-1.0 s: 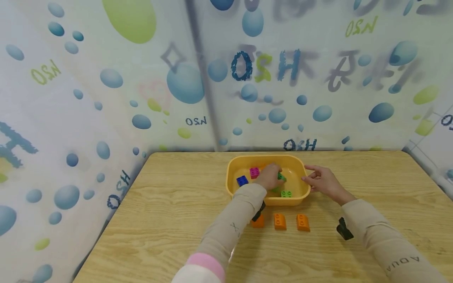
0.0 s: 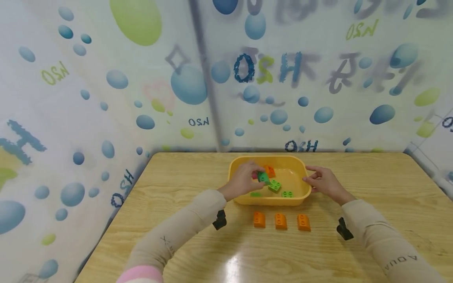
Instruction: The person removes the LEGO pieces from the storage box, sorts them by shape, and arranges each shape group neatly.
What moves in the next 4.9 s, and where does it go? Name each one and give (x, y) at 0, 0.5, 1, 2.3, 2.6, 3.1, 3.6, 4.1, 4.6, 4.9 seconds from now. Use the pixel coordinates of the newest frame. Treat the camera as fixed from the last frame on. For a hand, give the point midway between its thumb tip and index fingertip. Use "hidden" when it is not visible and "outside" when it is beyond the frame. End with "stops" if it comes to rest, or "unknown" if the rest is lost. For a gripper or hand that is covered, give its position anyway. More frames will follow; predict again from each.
dark green curved LEGO brick: (263, 178) (246, 203) (241, 217) stops
left hand: (263, 179) (244, 204) (238, 217) (233, 216) (234, 211) (256, 195) (267, 181) (266, 171) stops

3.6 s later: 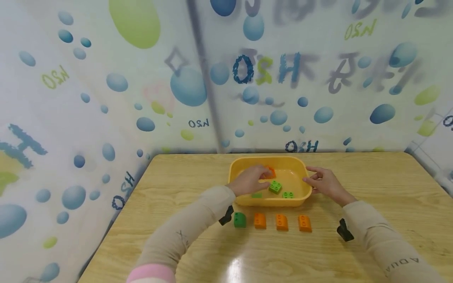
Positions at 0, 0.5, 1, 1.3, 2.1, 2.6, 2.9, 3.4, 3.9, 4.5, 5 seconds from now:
orange curved LEGO brick: (270, 173) (269, 172) (269, 172) (270, 173) (271, 173) (269, 175) (269, 173) (262, 173) (253, 180) (231, 187) (220, 207)
left hand: (267, 181) (266, 172) (266, 170) (267, 171) (268, 174) (266, 175) (265, 173) (259, 173) (249, 180) (226, 186) (215, 204)

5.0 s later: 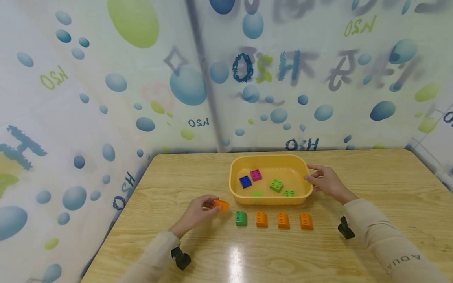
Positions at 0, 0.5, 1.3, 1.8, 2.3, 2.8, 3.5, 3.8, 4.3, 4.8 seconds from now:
orange curved LEGO brick: (222, 206) (220, 213) (220, 213) (219, 212) (220, 210) (223, 213) (224, 217) (223, 217) stops
left hand: (217, 203) (214, 210) (217, 210) (218, 209) (221, 207) (220, 207) (221, 210) (221, 210) (216, 208) (217, 215)

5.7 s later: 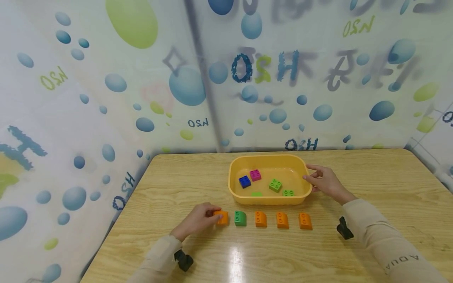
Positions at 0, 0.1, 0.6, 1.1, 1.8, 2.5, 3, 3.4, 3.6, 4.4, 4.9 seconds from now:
lime green square LEGO brick with white side: (288, 193) (288, 193) (288, 193) (288, 193) (288, 193) (288, 193) (288, 193) (288, 193) (289, 192) (287, 191) (283, 184)
left hand: (218, 213) (219, 212) (219, 215) (218, 218) (220, 206) (263, 190) (279, 187) (288, 190) (287, 191) (286, 191) (284, 185)

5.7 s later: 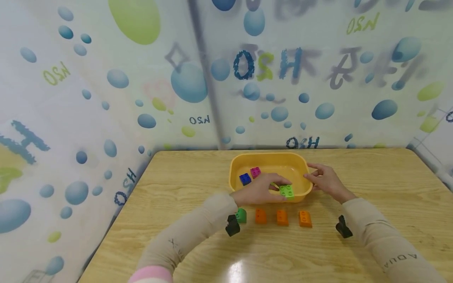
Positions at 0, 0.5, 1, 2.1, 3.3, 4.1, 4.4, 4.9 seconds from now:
lime green square LEGO brick with white side: (287, 192) (293, 222) (305, 246) (313, 251) (312, 246) stops
left hand: (286, 192) (293, 222) (304, 249) (307, 250) (309, 246) (295, 219) (282, 197) (272, 184)

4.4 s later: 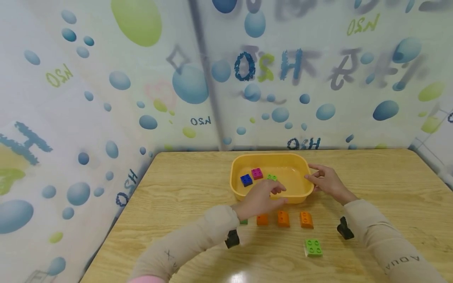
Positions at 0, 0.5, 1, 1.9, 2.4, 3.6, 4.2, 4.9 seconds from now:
lime green square LEGO brick: (272, 178) (272, 179) (273, 180) (273, 182) (274, 183) (283, 198) (280, 220) (284, 247)
left hand: (283, 197) (273, 185) (272, 175) (273, 183) (275, 184) (285, 200) (284, 221) (288, 249)

